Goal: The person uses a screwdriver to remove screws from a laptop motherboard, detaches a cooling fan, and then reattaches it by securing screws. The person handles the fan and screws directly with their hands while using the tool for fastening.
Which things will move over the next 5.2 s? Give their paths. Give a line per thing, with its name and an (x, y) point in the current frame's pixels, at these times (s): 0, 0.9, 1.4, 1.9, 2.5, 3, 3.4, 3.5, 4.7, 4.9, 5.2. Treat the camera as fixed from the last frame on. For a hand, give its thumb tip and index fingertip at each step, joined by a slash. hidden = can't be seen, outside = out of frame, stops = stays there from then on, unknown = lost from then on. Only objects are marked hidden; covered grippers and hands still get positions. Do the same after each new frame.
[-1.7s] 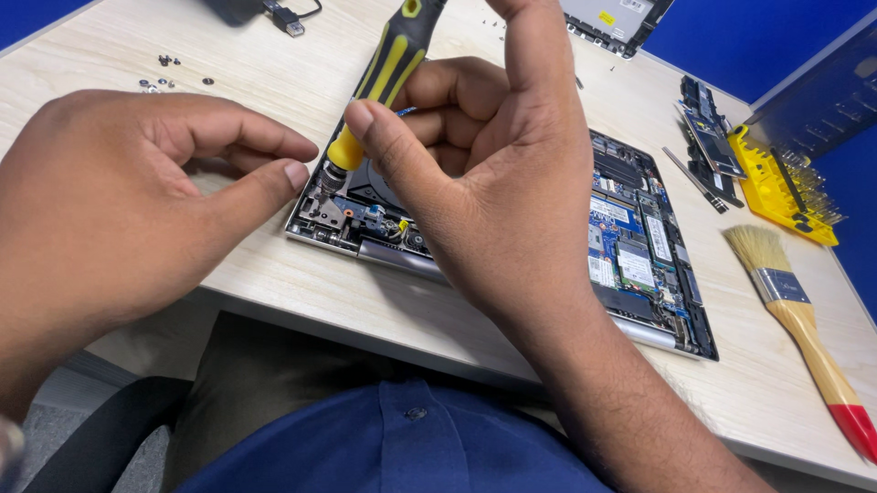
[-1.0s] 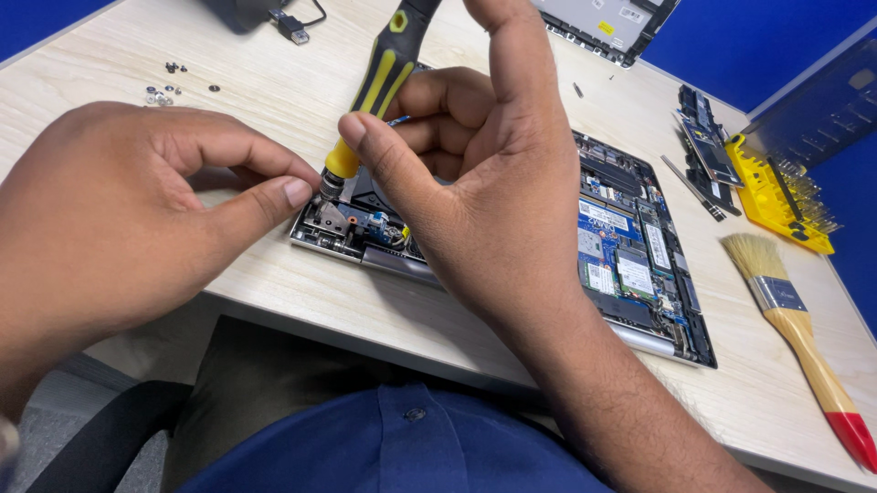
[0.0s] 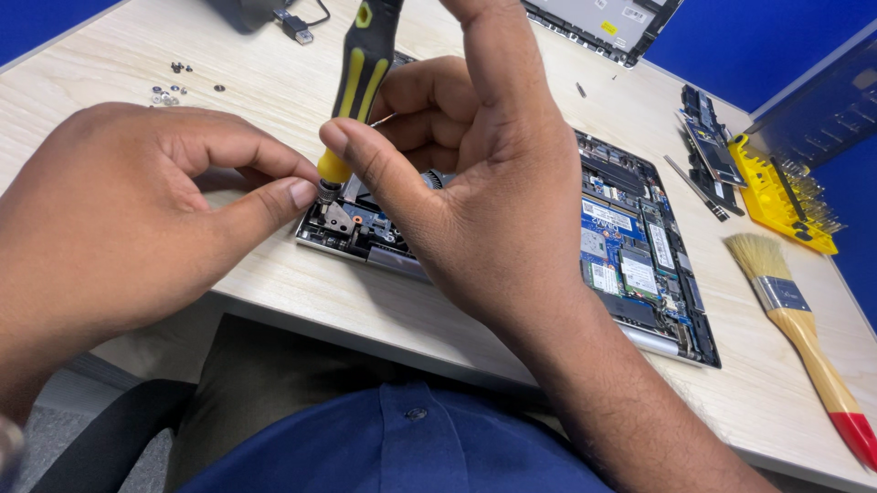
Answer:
black and yellow screwdriver: (362, 74) (354, 81) (348, 86) (347, 80) (343, 77) (346, 82) (350, 83) (347, 85) (338, 76) stops
left hand: (305, 195)/(301, 185) (303, 199)/(298, 187) (298, 201)/(304, 176) (340, 192)/(319, 151) (357, 177)/(338, 162) (341, 162)/(352, 137) (347, 174)/(357, 136) (359, 186)/(357, 133) (345, 176)/(334, 78) (365, 182)/(324, 114) (343, 164)/(337, 131)
right hand: (352, 143)/outside (347, 148)/outside (345, 155)/outside (348, 147)/outside (378, 165)/(417, 26) (378, 166)/(426, 28) (382, 168)/(429, 27) (382, 174)/(427, 30) (381, 202)/(412, 43) stops

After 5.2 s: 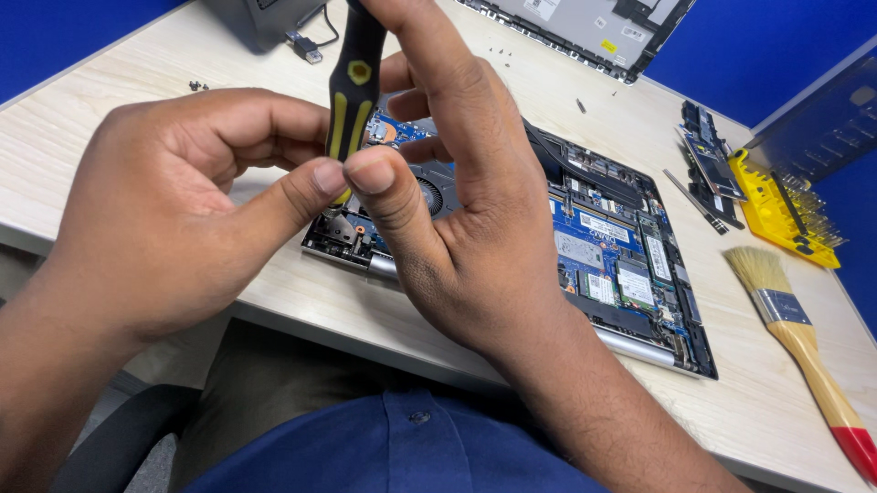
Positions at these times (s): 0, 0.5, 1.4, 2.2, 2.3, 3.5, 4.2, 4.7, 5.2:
black and yellow screwdriver: (354, 93) (345, 101) (357, 94) (391, 105) (437, 96) (791, 220) (677, 198) stops
black heatsink with curved heat pipe: (554, 159) (554, 159) (554, 159) (554, 159) (554, 159) (554, 159) (596, 162) (598, 157) (609, 141)
left hand: (352, 176)/(347, 143) (366, 188)/(350, 170) (372, 185)/(348, 151) (381, 223)/(369, 160) (376, 210)/(369, 150) (394, 117)/(408, 92) (489, 146)/(462, 72) (493, 140)/(471, 69) (481, 80)/(441, 99)

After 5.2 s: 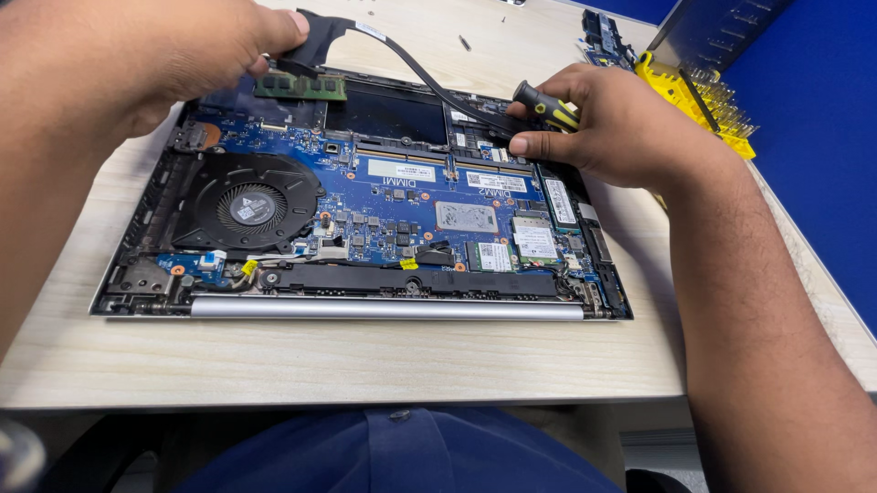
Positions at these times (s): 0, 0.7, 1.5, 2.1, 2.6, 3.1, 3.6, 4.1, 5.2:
black and yellow screwdriver: (556, 114) (535, 100) (534, 187) (530, 198) (521, 195) (518, 194) (513, 197) (507, 205) (516, 205)
black heatsink with curved heat pipe: (419, 71) (361, 55) (327, 173) (323, 185) (321, 178) (315, 179) (313, 182) (318, 184) (324, 187)
left hand: (282, 33)/(252, 70) (196, 21)/(172, 40) (185, 250)/(154, 142) (127, 219)/(96, 115) (158, 265)/(117, 179) (154, 253)/(144, 215) (143, 250)/(136, 214) (130, 247)/(128, 231) (154, 216)/(141, 180)
right hand: (513, 154)/(520, 114) (486, 142)/(503, 91) (485, 242)/(491, 171) (480, 255)/(483, 183) (472, 249)/(474, 184) (468, 252)/(463, 185) (462, 253)/(458, 184) (457, 258)/(457, 190) (467, 255)/(465, 192)

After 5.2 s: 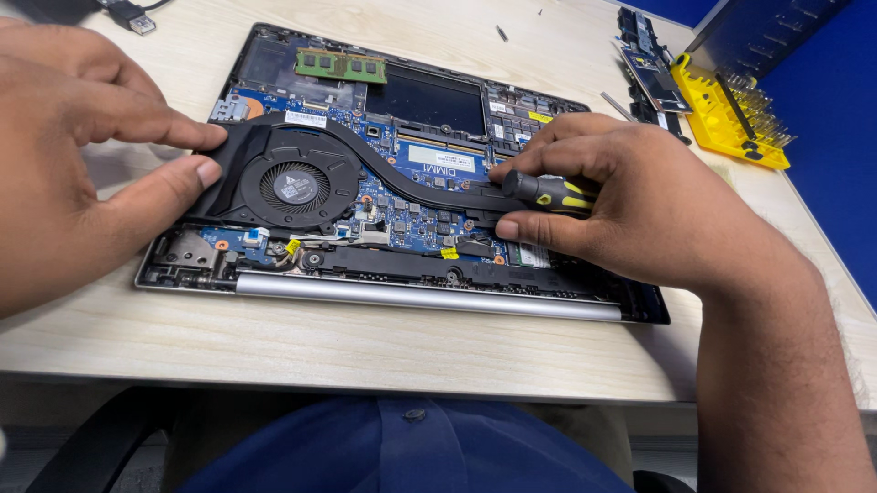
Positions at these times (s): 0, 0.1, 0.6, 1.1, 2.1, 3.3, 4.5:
black and yellow screwdriver: (559, 193) (576, 186) (681, 186) (721, 105) (621, 109) (617, 115) (612, 116)
black heatsink with curved heat pipe: (371, 162) (371, 161) (386, 160) (432, 204) (455, 214) stops
left hand: (201, 178)/(189, 142) (200, 173)/(192, 136) (334, 145)/(344, 122) (459, 263)/(450, 209) (460, 284)/(470, 206) (461, 288)/(461, 214) (458, 291)/(462, 213)
right hand: (507, 238)/(508, 178) (525, 225)/(528, 170) (618, 192)/(621, 173) (746, 96)/(733, 50) (646, 142)/(718, 67) (642, 149)/(711, 83) (644, 149)/(711, 80)

